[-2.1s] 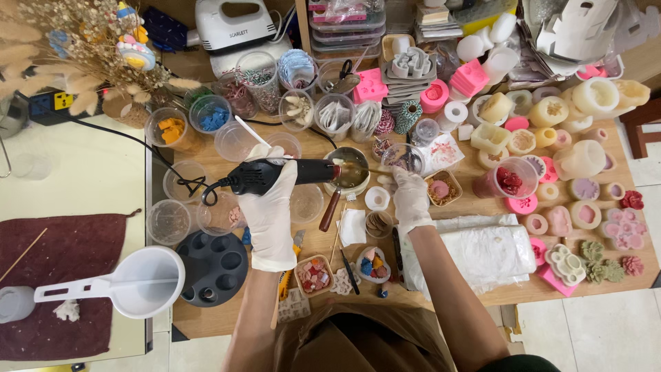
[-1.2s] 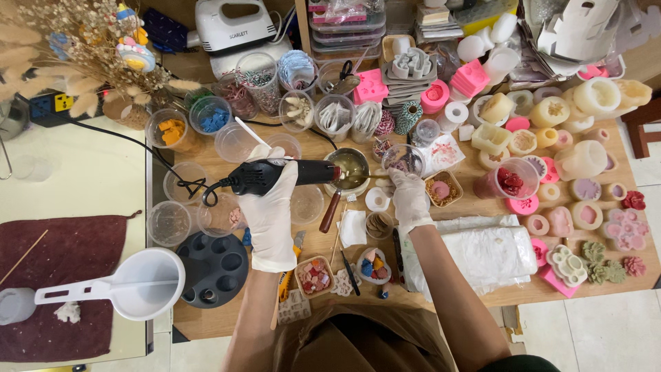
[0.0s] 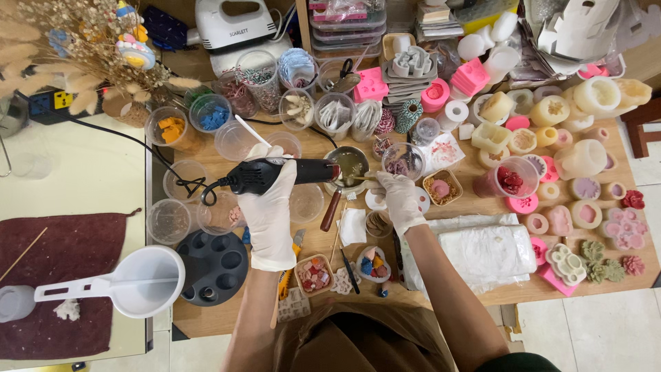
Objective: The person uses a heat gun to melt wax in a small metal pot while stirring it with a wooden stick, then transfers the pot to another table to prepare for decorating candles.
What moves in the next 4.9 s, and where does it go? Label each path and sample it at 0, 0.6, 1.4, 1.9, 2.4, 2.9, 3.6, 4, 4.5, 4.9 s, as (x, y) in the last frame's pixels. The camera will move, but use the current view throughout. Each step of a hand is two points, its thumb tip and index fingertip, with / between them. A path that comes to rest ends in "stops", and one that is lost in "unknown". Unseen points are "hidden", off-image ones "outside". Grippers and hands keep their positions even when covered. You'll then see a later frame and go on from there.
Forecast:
thin stirring stick: (366, 179) (375, 173) (376, 171) (376, 170) (376, 170) (372, 167) (367, 178) (361, 173) (367, 166) (357, 172)
left hand: (295, 163)/(279, 157) (293, 167)/(271, 148) (293, 163)/(266, 143) (294, 165)/(269, 144) (294, 164)/(268, 144) (294, 168)/(270, 149) (294, 165)/(268, 145) (296, 164)/(275, 151) (257, 169)/(252, 165) (291, 167)/(276, 168)
right hand: (381, 174)/(372, 176) (399, 172)/(390, 171) (401, 168)/(393, 167) (401, 167)/(393, 166) (400, 167)/(392, 167) (384, 173)/(380, 165) (386, 171)/(380, 173) (373, 171)/(364, 172) (380, 167)/(375, 161) (367, 173)/(361, 169)

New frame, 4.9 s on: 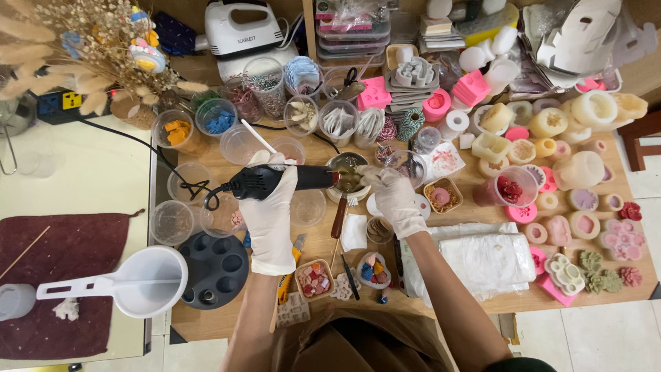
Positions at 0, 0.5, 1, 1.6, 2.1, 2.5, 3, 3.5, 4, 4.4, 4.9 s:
black heat gun: (281, 180) (281, 180) (277, 181) (274, 187) (268, 187) (280, 191) (268, 194) (257, 189) (276, 195) stops
thin stirring stick: (359, 176) (369, 171) (370, 175) (370, 175) (370, 175) (370, 178) (371, 182) (372, 186) (372, 181) (364, 186) (368, 180)
left hand: (297, 168)/(282, 168) (295, 170)/(283, 167) (291, 171)/(275, 164) (284, 182)/(260, 163) (283, 179)/(275, 167) (305, 192)/(266, 158) (291, 198)/(272, 167) (275, 183)/(256, 162) (293, 183)/(276, 170) (294, 186)/(272, 169) (289, 184)/(266, 166)
right hand: (369, 177)/(363, 172) (376, 173)/(373, 170) (389, 201)/(399, 193) (347, 204)/(348, 215) (359, 216)/(361, 208) (313, 194)/(313, 167) (307, 221)/(331, 163) (372, 185)/(386, 168) (372, 181)/(374, 185) (369, 174)/(381, 175) (382, 180)/(391, 184)

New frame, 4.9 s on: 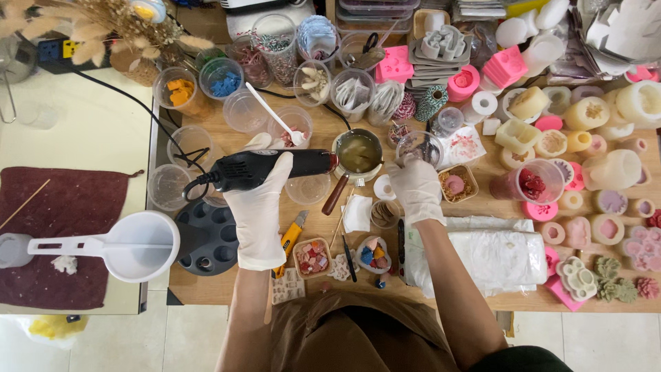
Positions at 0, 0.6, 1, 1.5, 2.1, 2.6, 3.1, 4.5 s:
black heat gun: (272, 166) (270, 165) (270, 165) (271, 163) (291, 153) (296, 151) (295, 149) (305, 138)
left hand: (287, 160)/(264, 138) (286, 158)/(263, 137) (287, 158)/(264, 137) (289, 158)/(266, 137) (312, 149)/(285, 124) (318, 148)/(292, 122) (316, 146)/(291, 121) (330, 137)/(305, 108)
right hand: (392, 162)/(402, 167) (390, 153)/(388, 150) (393, 161)/(389, 163) (395, 165)/(387, 163) (411, 168)/(402, 165) (414, 168)/(405, 165) (415, 168)/(406, 164) (389, 157)/(386, 155)

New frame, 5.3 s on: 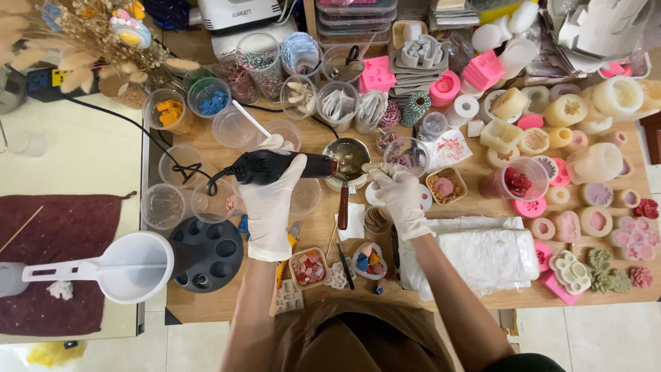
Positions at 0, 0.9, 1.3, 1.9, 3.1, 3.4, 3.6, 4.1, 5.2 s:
black heat gun: (282, 166) (295, 186) (296, 191) (290, 190) (283, 189) (281, 189) (282, 189) (284, 189) (289, 185)
left hand: (302, 160)/(278, 139) (310, 181)/(289, 164) (311, 190)/(287, 169) (305, 189)/(283, 168) (299, 190)/(276, 167) (297, 189)/(273, 166) (296, 190)/(274, 167) (299, 190)/(277, 167) (304, 187)/(283, 164)
right hand: (375, 170)/(368, 167) (376, 161)/(375, 163) (379, 159)/(378, 153) (366, 165)/(363, 169) (382, 157)/(375, 163) (377, 163)/(376, 170) (372, 160)/(369, 163) (381, 157)/(371, 164) (396, 149)/(385, 156)

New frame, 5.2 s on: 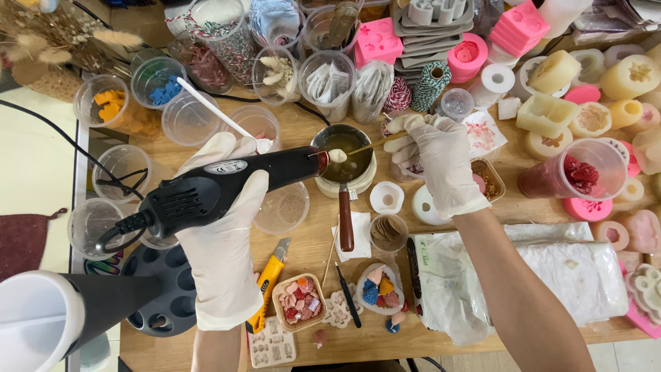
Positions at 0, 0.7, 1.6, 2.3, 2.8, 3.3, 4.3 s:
thin stirring stick: (376, 144) (365, 152) (378, 147) (373, 143) (379, 155) (381, 133) (377, 137)
right hand: (411, 117)/(394, 129) (385, 132)/(375, 145) (411, 120)/(396, 132) (386, 131)/(378, 140) (396, 130)/(386, 143) (408, 116)/(395, 125) (407, 117)/(394, 124)

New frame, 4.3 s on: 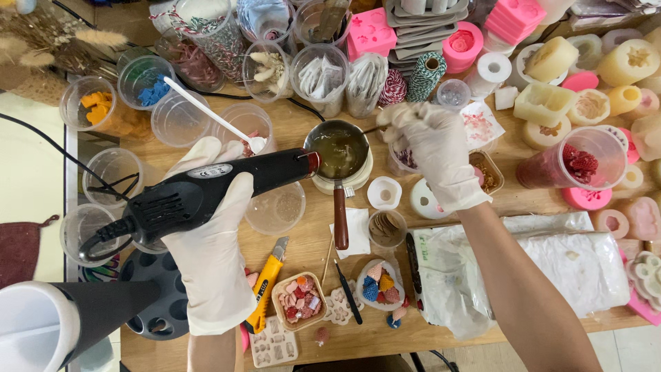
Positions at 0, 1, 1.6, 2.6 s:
thin stirring stick: (370, 130) (362, 151) (355, 140) (368, 129)
right hand: (401, 109)/(387, 117) (389, 119)/(378, 135) (380, 131)/(401, 150) (397, 111)/(383, 119)

